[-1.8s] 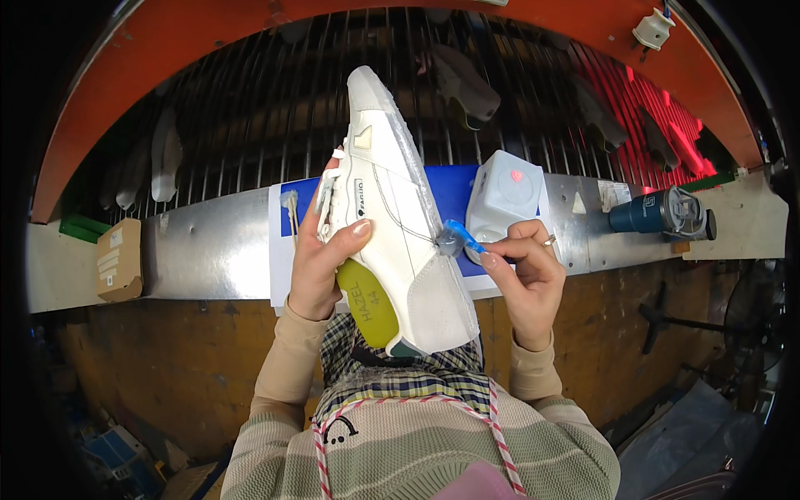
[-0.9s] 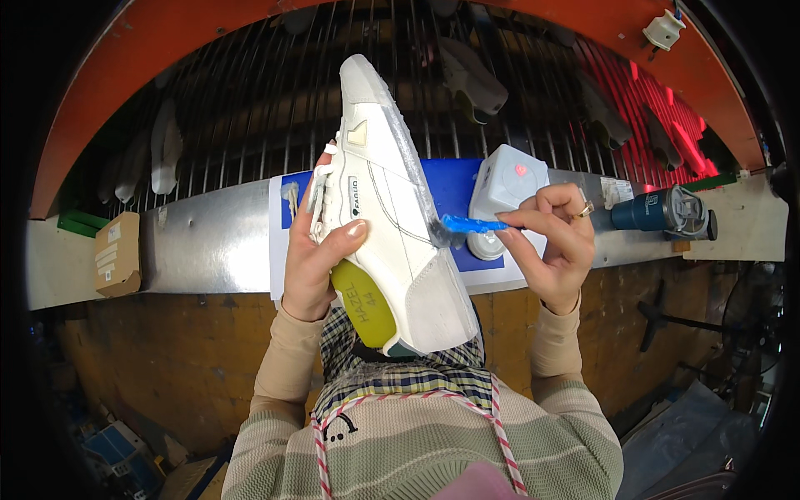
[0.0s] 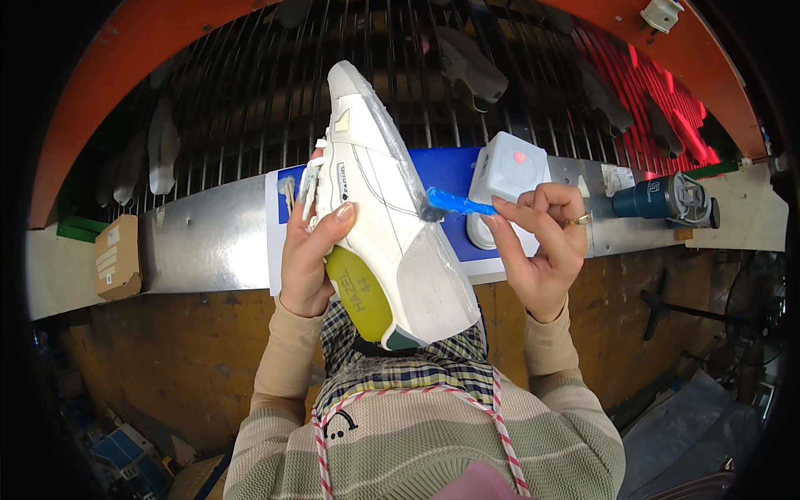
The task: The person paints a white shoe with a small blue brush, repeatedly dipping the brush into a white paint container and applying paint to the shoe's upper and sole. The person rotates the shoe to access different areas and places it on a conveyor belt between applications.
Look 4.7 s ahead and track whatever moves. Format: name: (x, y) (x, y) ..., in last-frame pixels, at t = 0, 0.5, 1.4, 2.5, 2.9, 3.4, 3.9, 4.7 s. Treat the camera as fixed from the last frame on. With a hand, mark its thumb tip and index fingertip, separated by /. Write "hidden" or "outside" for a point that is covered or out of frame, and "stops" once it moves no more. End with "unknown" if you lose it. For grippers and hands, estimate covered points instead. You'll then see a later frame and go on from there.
white sneaker on a green last: (385, 215) (374, 218) (353, 217) (370, 218) (366, 225) (364, 232) (363, 241) (360, 267)
small blue brush: (468, 205) (459, 222) (499, 232) (468, 251) (441, 214) (438, 219) (444, 247) (402, 247)
left hand: (349, 210)/(335, 158) (333, 207)/(327, 161) (296, 191)/(322, 171) (329, 188)/(344, 164) (327, 201)/(339, 174) (322, 205)/(343, 186) (316, 207)/(347, 195) (334, 240)/(383, 223)
right hand: (488, 222)/(498, 202) (481, 229)/(488, 204) (509, 243)/(517, 241) (482, 263)/(488, 245) (463, 227)/(471, 211) (458, 227)/(464, 207) (467, 243)/(469, 219) (434, 240)/(417, 199)

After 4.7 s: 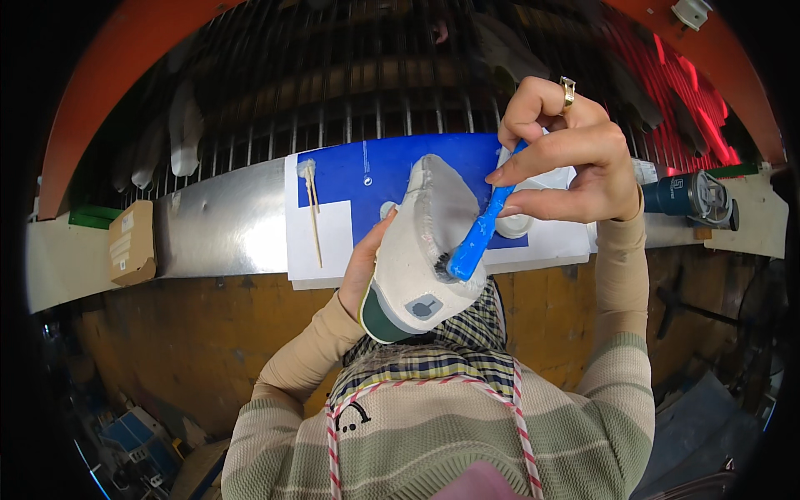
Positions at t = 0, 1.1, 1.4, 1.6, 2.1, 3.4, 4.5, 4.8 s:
white sneaker on a green last: (421, 247) (406, 268) (409, 284) (417, 288) (414, 284) (379, 165) (367, 172) (359, 168)
small blue brush: (482, 226) (459, 237) (441, 251) (427, 256) (419, 245) (413, 295) (401, 268) (514, 91)
left hand: (398, 219)/(442, 204) (403, 237)/(456, 210) (402, 255)/(468, 244) (401, 253)/(468, 274) (404, 262)/(462, 284) (372, 163)/(410, 156) (358, 181)/(388, 157) (346, 165)/(394, 148)
right hand: (511, 221)/(502, 180) (490, 228)/(476, 186) (473, 238)/(452, 196) (459, 234)/(440, 194) (453, 231)/(432, 188) (442, 271)/(439, 253) (444, 253)/(453, 232) (522, 95)/(532, 102)

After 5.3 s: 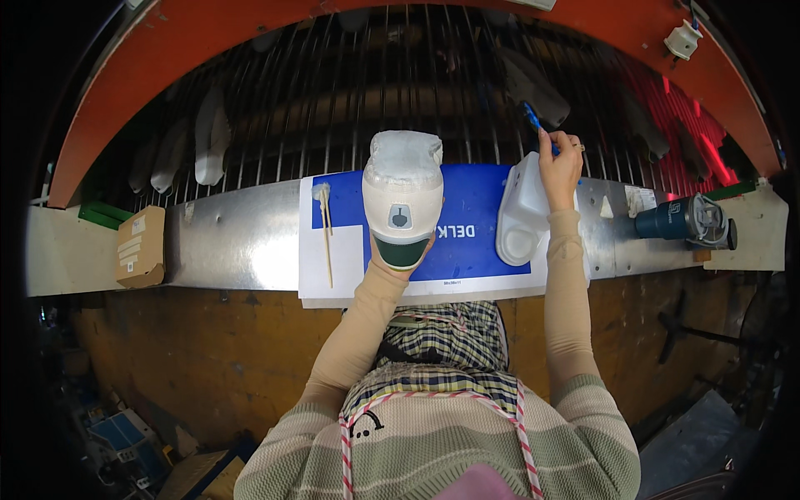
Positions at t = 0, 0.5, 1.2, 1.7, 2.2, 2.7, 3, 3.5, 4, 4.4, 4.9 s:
white sneaker on a green last: (402, 194) (405, 197) (400, 194) (359, 97) (336, 98) (337, 95) stops
small blue brush: (535, 121) (533, 121) (530, 120) (523, 123) (519, 127) (514, 126) (519, 129) (514, 128) (488, 113) (474, 126) (473, 127)
left hand: (375, 191)/(418, 177) (373, 190)/(421, 178) (371, 191)/(404, 178) (337, 107)/(355, 99) (318, 109)/(337, 95) (323, 124)/(328, 110) (317, 128)/(330, 123) (422, 163)/(412, 169) (419, 163)/(409, 168) (452, 158)/(447, 154) (449, 136)/(456, 137)
right hand: (542, 131)/(546, 139) (540, 131)/(546, 140) (539, 133)/(544, 140) (535, 135)/(539, 143) (530, 137)/(534, 145) (526, 136)/(531, 143) (524, 140)/(531, 141) (527, 146)/(528, 141) (488, 120)/(491, 111) (467, 142)/(479, 129) (471, 141)/(478, 133)

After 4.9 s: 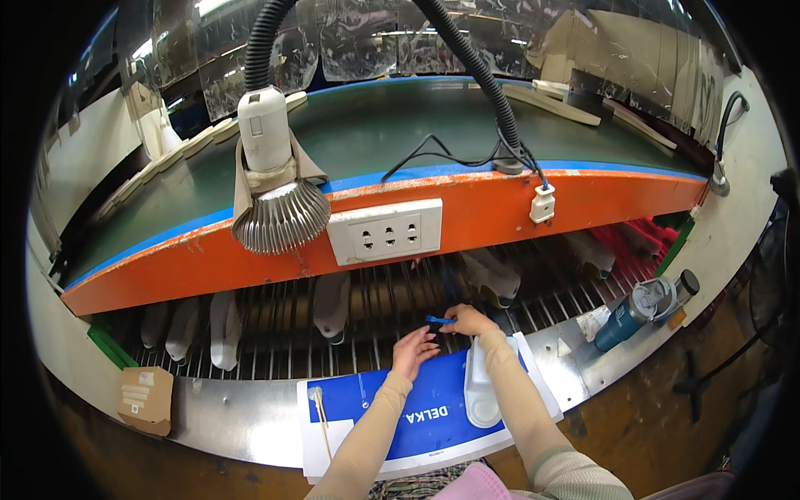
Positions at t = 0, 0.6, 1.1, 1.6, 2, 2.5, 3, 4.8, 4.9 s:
left hand: (422, 334)/(428, 332) (424, 343)/(433, 342) (425, 344)/(436, 343) (428, 348)/(437, 345) (431, 350)/(438, 344) (430, 349)/(434, 347) stops
right hand: (440, 334)/(445, 325) (431, 342)/(443, 321) (431, 346)/(441, 321) (430, 349)/(437, 323) stops

